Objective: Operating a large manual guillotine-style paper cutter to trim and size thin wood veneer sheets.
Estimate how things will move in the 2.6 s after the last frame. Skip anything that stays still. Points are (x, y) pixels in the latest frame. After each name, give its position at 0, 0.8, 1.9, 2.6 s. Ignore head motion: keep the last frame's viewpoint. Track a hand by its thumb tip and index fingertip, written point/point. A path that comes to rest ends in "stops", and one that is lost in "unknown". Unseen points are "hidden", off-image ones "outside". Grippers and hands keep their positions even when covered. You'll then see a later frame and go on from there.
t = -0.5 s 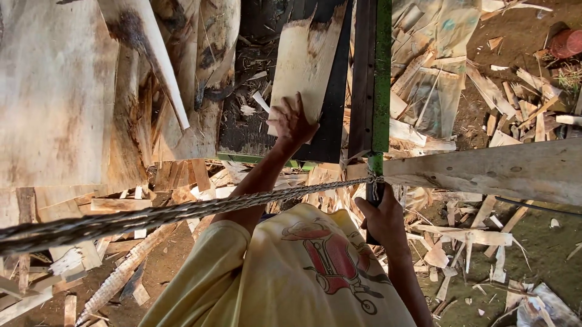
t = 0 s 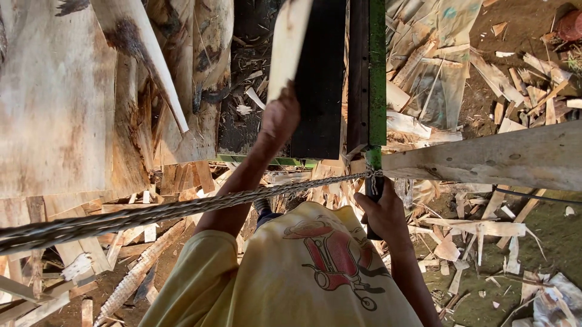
pale wood veneer sheet with dark end: (288, 50) (313, 66) (322, 69) (280, 89)
green cutter blade arm with black handle: (376, 100) (366, 101) (355, 101) (383, 88)
left hand: (288, 95)/(285, 78) (296, 96)/(279, 72) (302, 100)/(294, 81) (238, 83)/(240, 79)
right hand: (358, 194)/(370, 186) (348, 192)/(366, 169) (337, 200)/(351, 184) (367, 190)/(383, 174)

